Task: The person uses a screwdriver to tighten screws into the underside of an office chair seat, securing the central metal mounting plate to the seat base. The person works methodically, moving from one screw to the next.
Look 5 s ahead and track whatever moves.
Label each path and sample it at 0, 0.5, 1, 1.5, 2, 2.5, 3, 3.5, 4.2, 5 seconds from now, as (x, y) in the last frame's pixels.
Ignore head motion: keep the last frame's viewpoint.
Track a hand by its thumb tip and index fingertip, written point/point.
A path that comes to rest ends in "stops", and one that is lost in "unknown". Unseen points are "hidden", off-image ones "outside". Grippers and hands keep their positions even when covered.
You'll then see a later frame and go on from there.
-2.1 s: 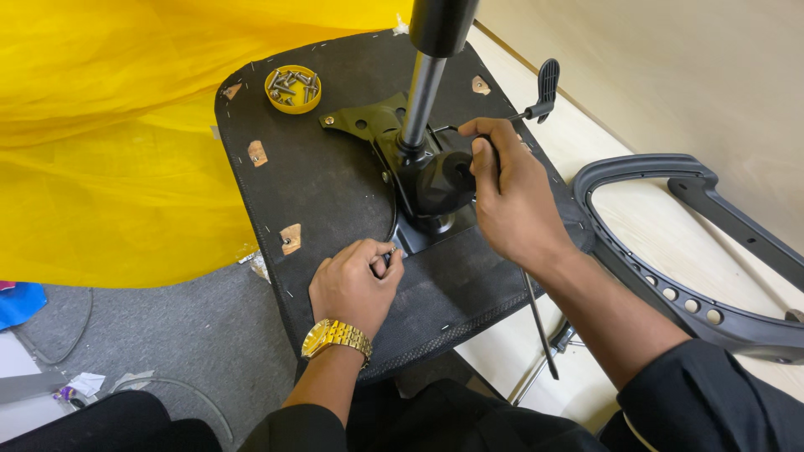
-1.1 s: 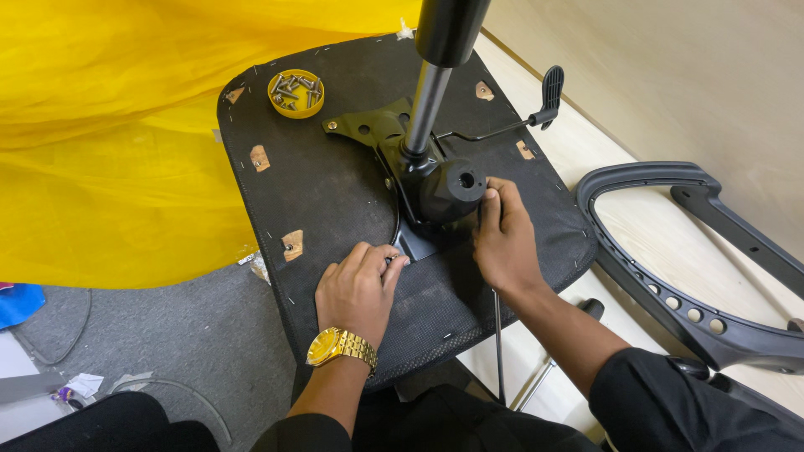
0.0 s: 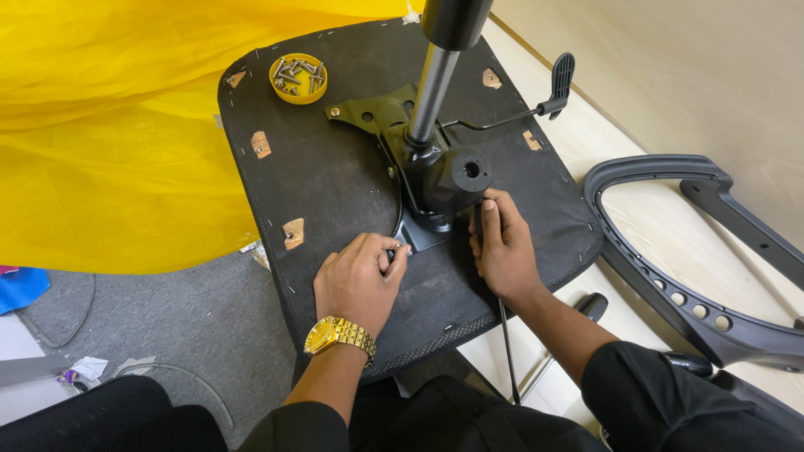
left hand: (406, 250)/(391, 256) (403, 251)/(396, 250) (402, 254)/(400, 243) (407, 252)/(394, 251) (402, 252)/(399, 248) (405, 251)/(394, 254) (402, 253)/(400, 251) (404, 250)/(393, 254) (404, 254)/(402, 244) (401, 252)/(399, 249)

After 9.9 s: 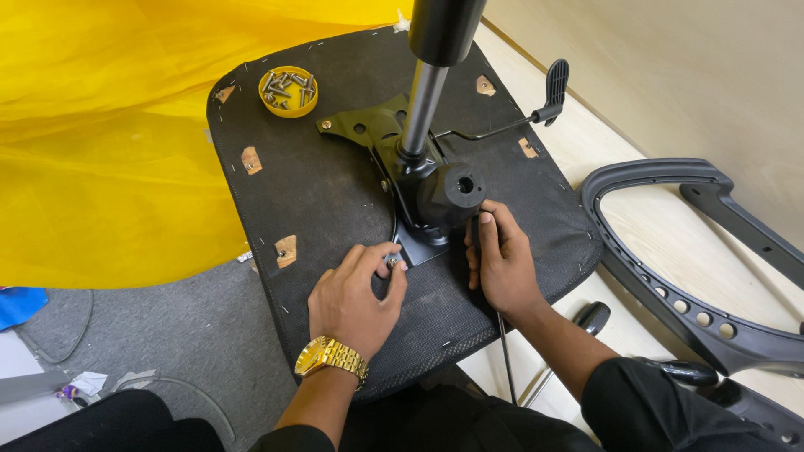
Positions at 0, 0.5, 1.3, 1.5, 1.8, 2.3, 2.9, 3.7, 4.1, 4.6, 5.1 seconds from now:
left hand: (400, 268)/(394, 258) (399, 266)/(388, 269) (399, 268)/(394, 256) (398, 265)/(391, 265) (401, 266)/(389, 267) (401, 265)/(386, 269) (403, 265)/(386, 272) (403, 267)/(391, 255) (401, 263)/(389, 266) stops

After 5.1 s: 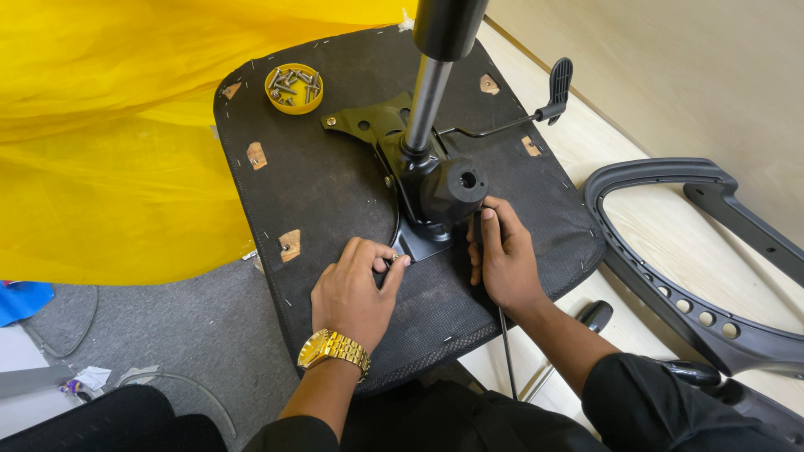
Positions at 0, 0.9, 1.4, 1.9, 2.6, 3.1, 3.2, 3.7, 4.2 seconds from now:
left hand: (405, 263)/(388, 267) (401, 261)/(395, 260) (396, 258)/(398, 258) (400, 263)/(396, 249) (403, 260)/(396, 261) (400, 262)/(397, 259) (403, 263)/(392, 263) (398, 260)/(398, 257) (403, 262)/(392, 264)

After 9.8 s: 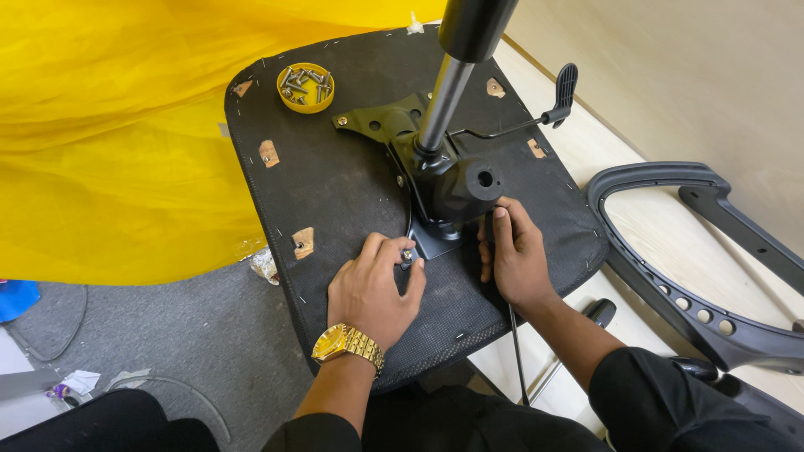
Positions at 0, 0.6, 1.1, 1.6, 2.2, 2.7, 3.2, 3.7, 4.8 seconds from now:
long black-handled screwdriver: (510, 305) (511, 307) (509, 306) (506, 309) (469, 354) (432, 261) (439, 247) (439, 249) (438, 261)
left hand: (418, 262)/(406, 249) (420, 261)/(403, 255) (412, 265)/(406, 251) (410, 256)/(405, 255) (405, 277)/(416, 251) (400, 287)/(416, 252) stops
right hand: (497, 210)/(479, 202) (497, 210)/(478, 206) (495, 210)/(477, 205) (485, 216)/(475, 223) (409, 262)/(427, 251) (415, 259)/(433, 254) (424, 245)/(448, 255) (425, 249)/(451, 259) (421, 263)/(429, 252)

